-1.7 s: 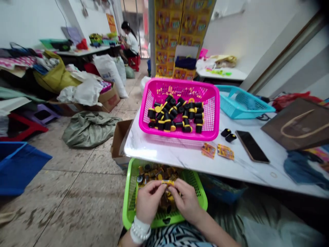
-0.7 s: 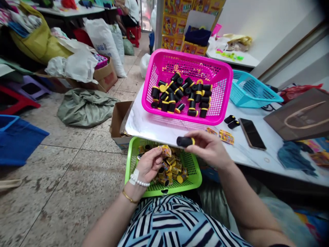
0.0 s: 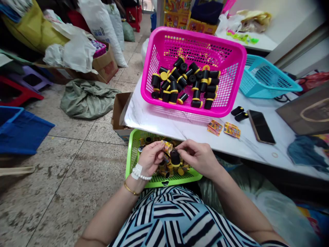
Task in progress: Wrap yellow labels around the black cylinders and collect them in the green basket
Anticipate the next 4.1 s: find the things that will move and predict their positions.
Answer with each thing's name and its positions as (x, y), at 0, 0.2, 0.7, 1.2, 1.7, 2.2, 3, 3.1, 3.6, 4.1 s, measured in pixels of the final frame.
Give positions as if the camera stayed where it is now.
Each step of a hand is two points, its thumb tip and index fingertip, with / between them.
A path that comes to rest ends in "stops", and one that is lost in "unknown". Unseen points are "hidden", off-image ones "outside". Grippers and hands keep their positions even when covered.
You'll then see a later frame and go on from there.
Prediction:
yellow printed label sleeve: (168, 147) (166, 150) (158, 152) (164, 156) (165, 154) (167, 155) (167, 156) (167, 156) (166, 159) (169, 161)
black cylinder with yellow cap: (175, 158) (164, 173) (162, 171) (174, 157) (174, 154) (175, 155) (174, 155) (174, 155) (169, 159) (171, 160)
left hand: (168, 144)/(166, 147) (166, 149)/(164, 151) (158, 149)/(154, 151) (162, 155)/(160, 156) (164, 152)/(162, 154) (166, 153)/(164, 155) (166, 152)/(164, 155) (165, 152)/(163, 153) (173, 163)/(172, 157) (174, 164)/(173, 159)
right hand: (178, 152)/(176, 149) (173, 158)/(171, 155) (160, 176)/(163, 167) (175, 163)/(174, 154) (176, 157)/(177, 152) (175, 158)/(179, 153) (174, 160)/(177, 153) (174, 161)/(177, 154) (173, 165)/(172, 154) (176, 167)/(176, 160)

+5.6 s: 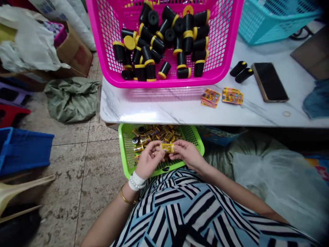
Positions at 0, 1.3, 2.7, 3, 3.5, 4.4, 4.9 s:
yellow printed label sleeve: (167, 148) (170, 153) (154, 140) hidden hidden hidden hidden
black cylinder with yellow cap: (168, 148) (171, 153) (155, 139) hidden hidden hidden hidden
yellow printed label sleeve: (210, 97) (210, 97) (208, 94) (205, 96) (197, 106) (186, 131) (172, 148)
left hand: (167, 152)/(164, 145) (170, 153)/(169, 158) (159, 139)/(153, 134) (165, 145)/(163, 141) (164, 148)/(164, 145) (189, 136)/(185, 136) (164, 146)/(164, 150)
right hand: (172, 147)/(172, 148) (175, 159)/(167, 149) (216, 96)/(214, 92) (205, 102)/(205, 96) (196, 113)/(206, 97) (190, 140)/(186, 130) (175, 144)/(179, 152)

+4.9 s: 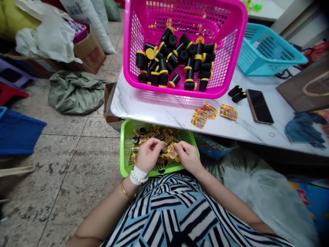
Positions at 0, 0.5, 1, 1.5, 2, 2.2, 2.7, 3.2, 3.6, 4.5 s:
yellow printed label sleeve: (171, 150) (163, 145) (151, 146) (144, 133) (162, 129) (164, 130) (162, 135) (163, 136) (164, 137) (161, 143)
black cylinder with yellow cap: (174, 81) (174, 81) (174, 81) (171, 73) (175, 132) (176, 131) (173, 135) (174, 135) (174, 136) (174, 143)
left hand: (165, 145)/(164, 149) (163, 151)/(163, 150) (148, 142)/(151, 147) (144, 135)/(144, 135) (162, 130)/(161, 129) (164, 129)/(163, 131) (163, 132)/(160, 136) (163, 136)/(162, 137) (163, 134)/(163, 135) (159, 145)/(156, 133)
right hand: (175, 145)/(177, 154) (169, 147)/(168, 154) (164, 123)/(167, 131) (169, 79)/(172, 75) (177, 136)/(170, 122) (175, 134)/(170, 122) (169, 135)/(168, 130) (175, 139)/(174, 125) (174, 140)/(171, 128) (172, 150)/(175, 142)

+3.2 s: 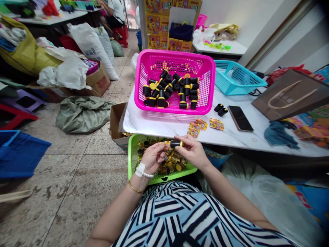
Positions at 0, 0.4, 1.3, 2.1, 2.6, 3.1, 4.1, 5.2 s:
yellow printed label sleeve: (167, 145) (168, 146) (167, 150) (167, 156) (169, 158) (168, 156) (171, 164) (169, 160)
black cylinder with yellow cap: (176, 144) (176, 145) (176, 150) (170, 156) (170, 159) (169, 156) (172, 165) (170, 161)
left hand: (167, 145)/(166, 146) (167, 143)/(167, 145) (165, 152)/(161, 143) (172, 156)/(172, 155) (170, 157)/(171, 155) (172, 159)/(171, 155) (170, 158)/(171, 164) (172, 162)/(172, 157)
right hand: (177, 146)/(175, 136) (176, 147)/(173, 139) (176, 155)/(177, 149) (173, 161)/(171, 149) (173, 165)/(174, 159) (173, 159)/(172, 154) (175, 165)/(175, 163) (174, 165)/(174, 160)

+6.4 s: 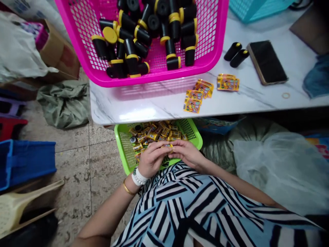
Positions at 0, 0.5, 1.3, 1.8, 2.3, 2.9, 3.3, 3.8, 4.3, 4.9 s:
yellow printed label sleeve: (167, 147) (165, 150) (165, 154) hidden hidden hidden hidden hidden hidden hidden
black cylinder with yellow cap: (168, 147) (166, 150) (167, 155) hidden hidden hidden hidden hidden hidden hidden
yellow printed label sleeve: (192, 106) (192, 106) (192, 106) (192, 106) (173, 124) (168, 140) (159, 141) (153, 146) (148, 136) (147, 136)
black cylinder with yellow cap: (173, 64) (173, 64) (173, 64) (173, 64) (173, 64) (173, 64) (173, 64) (173, 64) (166, 68) (154, 137)
left hand: (166, 155)/(172, 149) (166, 156)/(165, 148) (164, 149)/(166, 154) (160, 142)/(156, 138) (171, 130)/(170, 129) (147, 142)/(152, 147) (159, 148)/(158, 146) (148, 145)/(153, 148) (143, 137)/(144, 137) (145, 138)/(146, 137)
right hand: (171, 149)/(170, 146) (170, 153)/(169, 147) (171, 155)/(170, 151) (184, 131)/(182, 120) (180, 132)/(173, 127) (169, 136)/(174, 146) (163, 142)/(166, 149) (167, 82)/(172, 87) (172, 70)/(171, 62) (157, 140)/(156, 131)

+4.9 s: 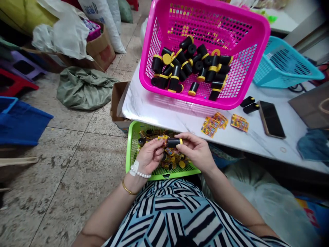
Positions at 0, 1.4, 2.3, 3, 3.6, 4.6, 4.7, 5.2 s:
yellow printed label sleeve: (163, 141) (165, 146) (167, 159) (166, 162) (170, 162) (171, 165) (172, 164) (172, 159)
black cylinder with yellow cap: (174, 143) (173, 145) (169, 158) (169, 162) (172, 162) (173, 166) (174, 165) (174, 160)
left hand: (165, 141)/(163, 141) (162, 142)/(161, 146) (173, 161)/(172, 156) (174, 169)/(171, 161) (174, 168)/(175, 160) (173, 154)/(173, 169) (175, 156)/(174, 169) (176, 153)/(172, 165)
right hand: (177, 146)/(177, 138) (174, 150)/(175, 144) (175, 165)/(173, 154) (174, 164)/(173, 159) (174, 167)/(175, 161) (176, 169)/(175, 164) (178, 167)/(177, 165) (181, 164)/(180, 163)

